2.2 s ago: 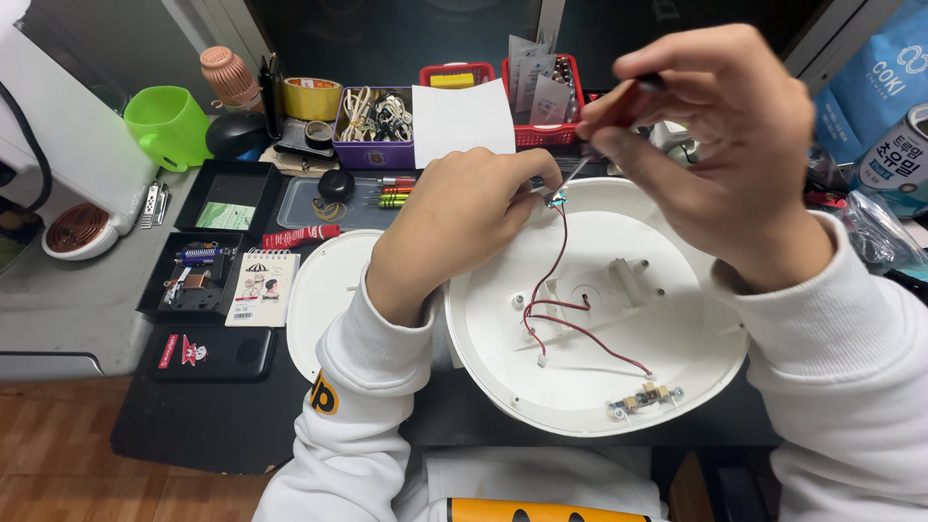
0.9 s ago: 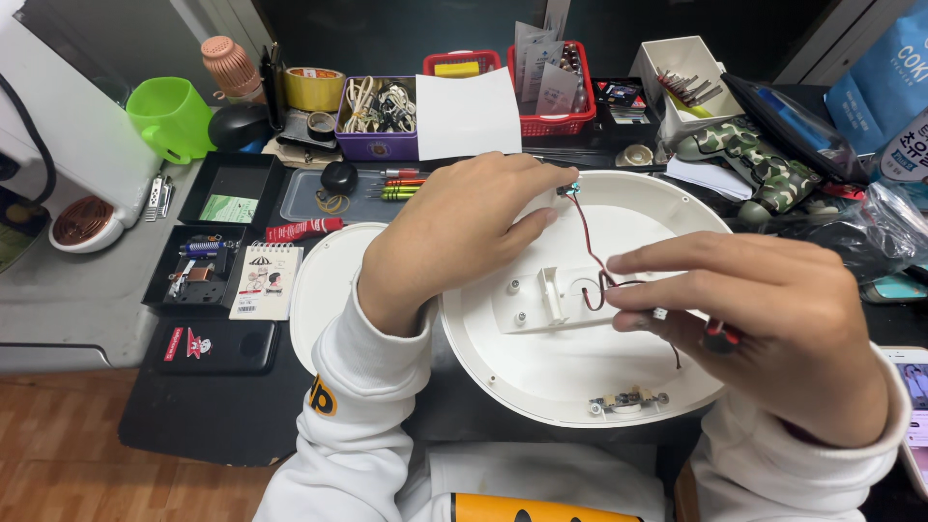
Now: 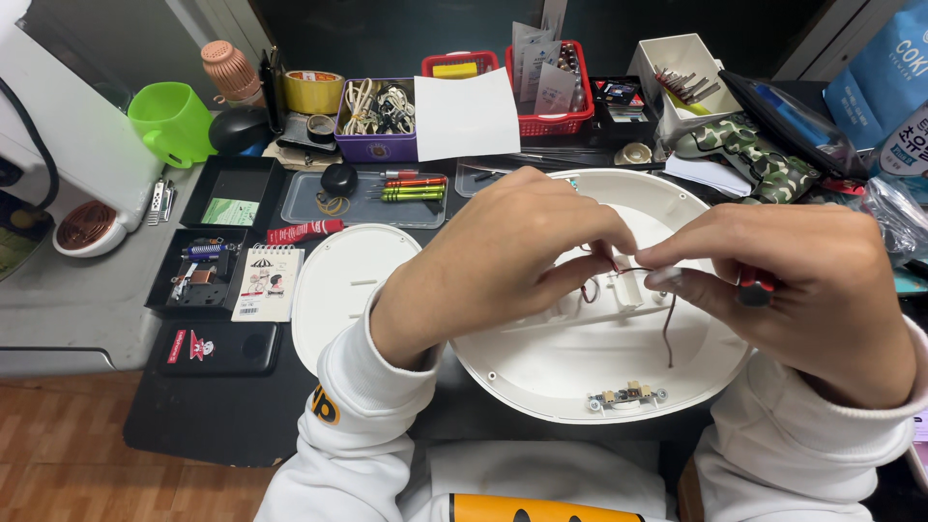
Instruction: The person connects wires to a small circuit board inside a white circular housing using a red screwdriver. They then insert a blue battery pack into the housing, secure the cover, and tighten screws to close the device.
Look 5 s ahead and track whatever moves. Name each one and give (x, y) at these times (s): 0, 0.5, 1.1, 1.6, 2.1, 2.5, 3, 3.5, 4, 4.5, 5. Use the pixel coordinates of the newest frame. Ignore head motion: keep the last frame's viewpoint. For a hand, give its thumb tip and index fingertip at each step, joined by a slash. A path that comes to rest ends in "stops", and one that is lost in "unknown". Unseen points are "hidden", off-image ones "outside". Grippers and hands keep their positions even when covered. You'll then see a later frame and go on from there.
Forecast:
white round fan housing: (606, 307) (606, 307) (606, 307) (596, 294) stops
red screwdriver: (754, 284) (773, 271) (754, 280) (722, 409) (709, 429) (744, 399) (748, 397) (740, 417) (741, 418) (733, 411) (726, 412)
left hand: (612, 266)/(621, 259) (594, 274)/(601, 251) (567, 396)/(573, 396) (567, 381)/(558, 385) (575, 380)/(570, 381) (616, 377)/(606, 373) (617, 365)/(619, 370) (596, 359)/(611, 382) (601, 375)/(612, 386) (606, 368)/(617, 370) (621, 466)/(604, 382)
right hand: (650, 274)/(651, 266) (671, 253)/(671, 233) (684, 263)/(675, 264) (636, 423)/(652, 381) (654, 406)/(664, 408) (694, 385)/(676, 376) (689, 383)/(680, 379) (699, 392)/(677, 395) (729, 381)/(709, 408) (741, 381)/(712, 401) (747, 382)/(721, 409)

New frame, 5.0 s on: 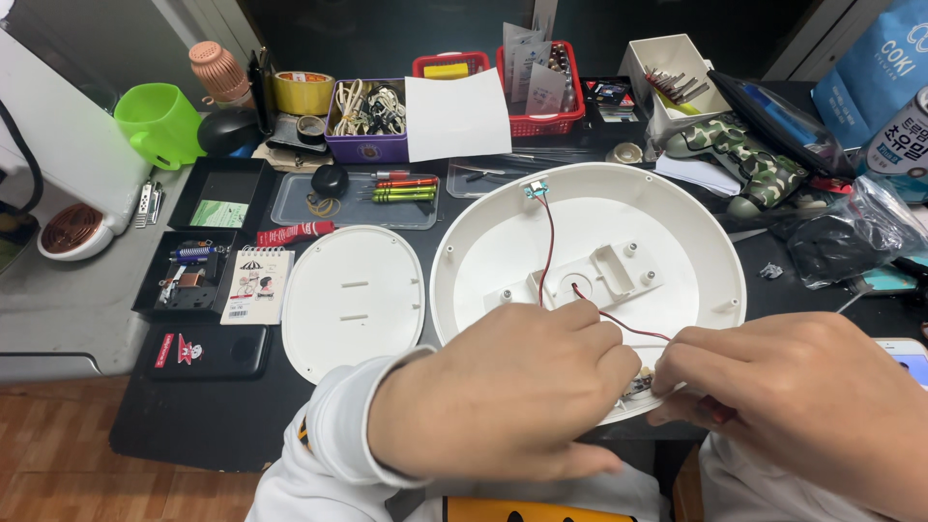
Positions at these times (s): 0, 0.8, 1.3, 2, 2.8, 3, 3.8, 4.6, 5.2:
white round fan housing: (589, 290) (594, 290) (584, 287) (578, 282) (576, 281) (577, 280) (583, 262) (584, 283) (584, 278)
red screwdriver: (715, 410) (700, 404) (680, 350) (690, 340) (675, 334) (671, 341) (717, 332) (678, 417) (675, 418)
left hand: (611, 467)/(593, 382) (572, 389)/(575, 383) (525, 381)/(548, 378) (536, 371)/(538, 378) (517, 373)/(533, 371) (513, 371)/(537, 366) (595, 312)/(584, 327) (581, 388)/(602, 387) (583, 357)/(592, 363)
right hand: (735, 381)/(710, 408) (633, 436)/(643, 381) (628, 360)/(634, 348) (623, 345)/(616, 341) (612, 338)/(580, 331) (609, 343)/(580, 346) (636, 328)/(654, 342) (613, 409)/(656, 402) (626, 397)/(642, 405)

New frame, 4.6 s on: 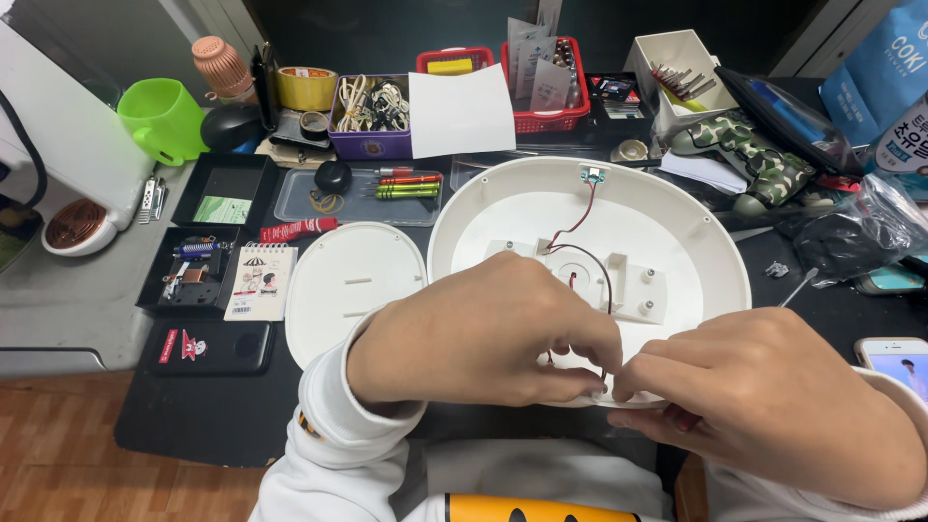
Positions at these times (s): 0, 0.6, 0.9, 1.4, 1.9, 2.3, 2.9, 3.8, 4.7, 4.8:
white round fan housing: (590, 281) (590, 277) (591, 277) (590, 277) (589, 277) (590, 279) (585, 284) (584, 284) (585, 257) (585, 258)
red screwdriver: (684, 418) (681, 418) (680, 419) (678, 418) (676, 423) (675, 426) (678, 432) (678, 430) (687, 380) (685, 382)
left hand: (587, 388)/(608, 387) (589, 357)/(598, 363) (588, 359)/(604, 366) (581, 358)/(597, 363) (579, 359)/(595, 368) (580, 363)/(599, 374) (582, 363)/(621, 351) (572, 380)/(618, 366) (551, 341)/(617, 314) (540, 345)/(610, 318)
right hand: (618, 408)/(662, 402) (631, 397)/(647, 405) (631, 397)/(645, 405) (631, 398)/(647, 405) (633, 398)/(649, 409) (633, 398)/(648, 409) (646, 394)/(657, 415) (637, 398)/(651, 410) (625, 360)/(645, 360) (629, 357)/(648, 363)

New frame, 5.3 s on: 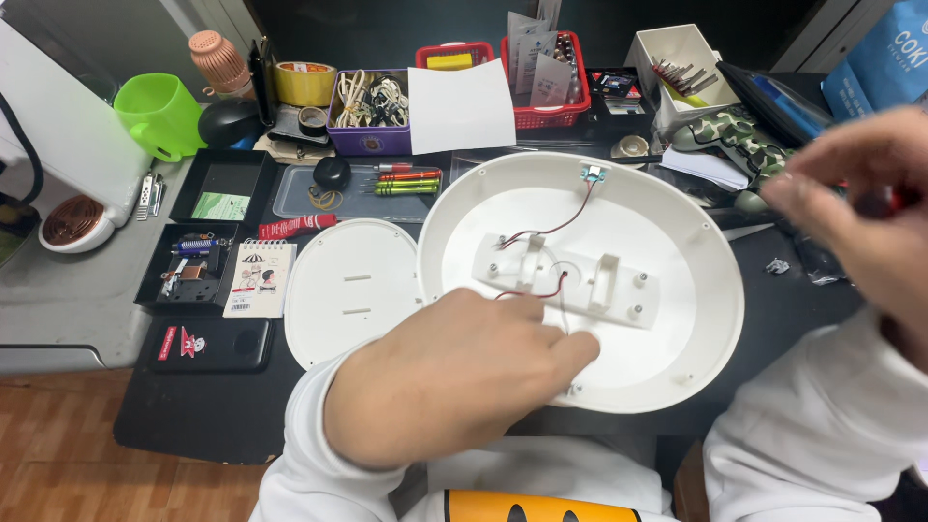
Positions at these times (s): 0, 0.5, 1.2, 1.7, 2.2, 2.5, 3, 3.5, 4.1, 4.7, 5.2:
white round fan housing: (580, 281) (520, 252) (527, 269) (527, 269) (530, 270) (530, 271) (530, 267) (588, 287) (602, 268) stops
red screwdriver: (887, 199) hidden hidden (700, 169) (793, 190) (775, 253) (747, 285) (702, 321) (688, 308) (704, 298) (698, 303)
blue battery pack: hidden hidden hidden (669, 204) (703, 136) (659, 199) (630, 226) (592, 266) (601, 245) (607, 261) (600, 259)
left hand: (508, 367)/(538, 375) (503, 350)/(522, 353) (505, 376)/(517, 381) (507, 410)/(488, 349) (505, 369)/(489, 380) (503, 376)/(485, 374) (508, 362)/(506, 359) (497, 357)/(514, 364) (518, 322)/(532, 312) (523, 336)/(546, 294) (529, 332)/(527, 316)
right hand: (762, 178)/(802, 162) (669, 187)/(680, 175) (655, 208)/(654, 206) (686, 189)/(692, 197) (732, 144)/(735, 126) (696, 216)/(699, 190) (679, 240)/(661, 227) (648, 282)/(618, 286) (674, 253)/(625, 274) (682, 283)/(623, 254) (696, 265)/(641, 279)

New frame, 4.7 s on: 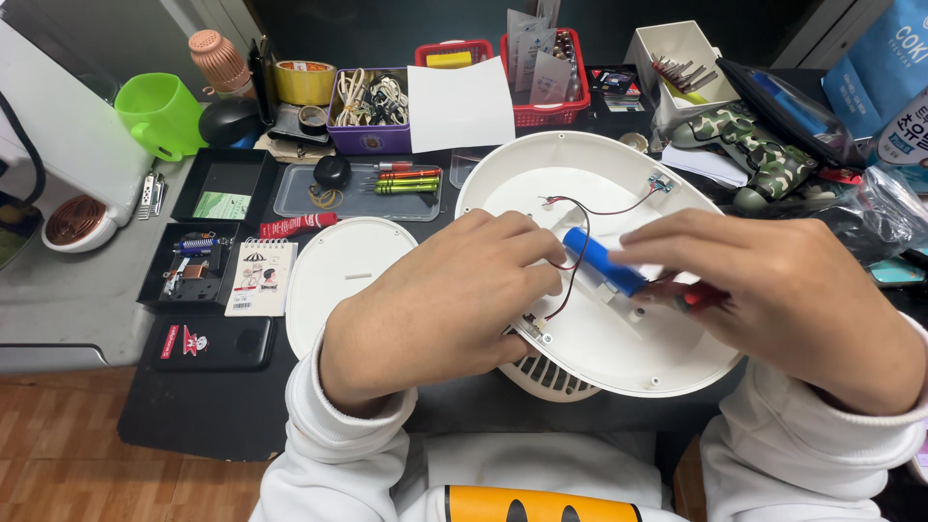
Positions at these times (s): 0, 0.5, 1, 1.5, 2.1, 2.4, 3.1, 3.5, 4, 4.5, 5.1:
white round fan housing: (602, 264) (602, 263) (601, 263) (602, 263) (602, 262) (600, 262) (613, 255) (617, 247) (625, 239) stops
red screwdriver: (700, 297) (695, 302) (678, 292) (691, 302) (779, 344) (691, 357) (653, 333) (654, 318) (649, 309) (601, 267) (606, 265)
blue battery pack: (603, 261) (596, 259) (585, 251) (585, 253) (587, 255) (587, 255) (599, 200) stops
left hand: (521, 336)/(543, 293) (526, 331)/(524, 315) (515, 330)/(525, 319) (523, 327)/(532, 315) (524, 334)/(533, 315) (526, 333)/(532, 317) (521, 314)/(526, 298) (525, 286)/(532, 285) (532, 286)/(525, 280) (503, 282)/(519, 245) (507, 285)/(524, 248)
right hand: (680, 282)/(620, 254) (693, 264)/(638, 278) (676, 259)/(641, 273) (686, 298)/(625, 283) (718, 333)/(675, 318) (666, 321)/(611, 343) (604, 345)/(605, 339) (623, 324)/(603, 310) (620, 299)/(611, 296) (601, 264)/(581, 262) (583, 265)/(576, 248)

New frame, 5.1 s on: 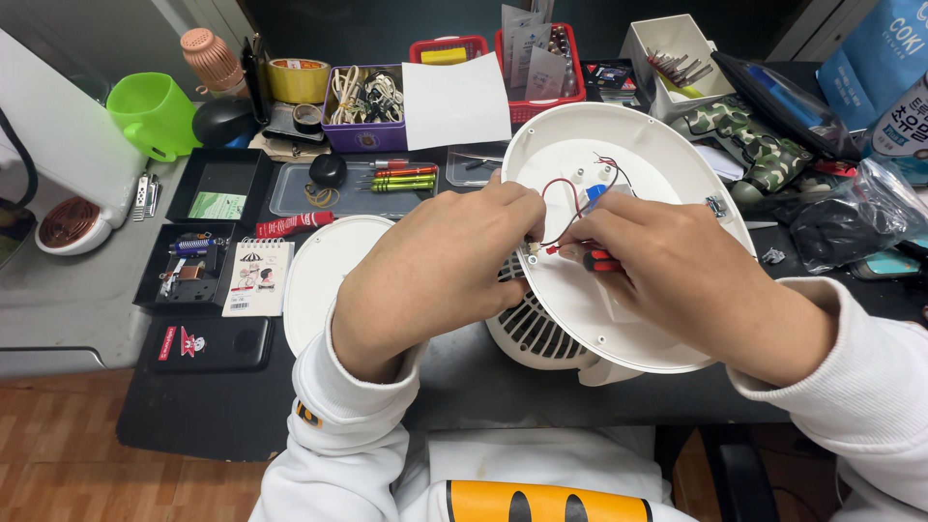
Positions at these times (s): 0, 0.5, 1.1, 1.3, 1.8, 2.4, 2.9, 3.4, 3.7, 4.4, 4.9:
red screwdriver: (603, 260) (609, 251) (600, 252) (595, 247) (595, 257) (599, 264) (614, 261) (617, 267) (612, 273) (617, 279) (814, 254)
left hand: (505, 281)/(521, 245) (504, 282)/(515, 248) (499, 279)/(517, 237) (504, 282)/(510, 245) (491, 259)/(521, 238) (498, 261)/(533, 243) (505, 275)/(541, 216) (500, 271)/(544, 215) (503, 258)/(540, 228) (500, 257)/(545, 232) (485, 257)/(504, 251)
right hand: (580, 260)/(574, 243) (571, 251)/(564, 247) (551, 260)/(561, 261) (554, 260)/(557, 262) (548, 270)/(542, 261) (561, 275)/(537, 266) (567, 275)/(563, 268) (580, 250)/(572, 251) (583, 260)/(574, 263) (600, 269)/(573, 254) (708, 232)/(700, 212)

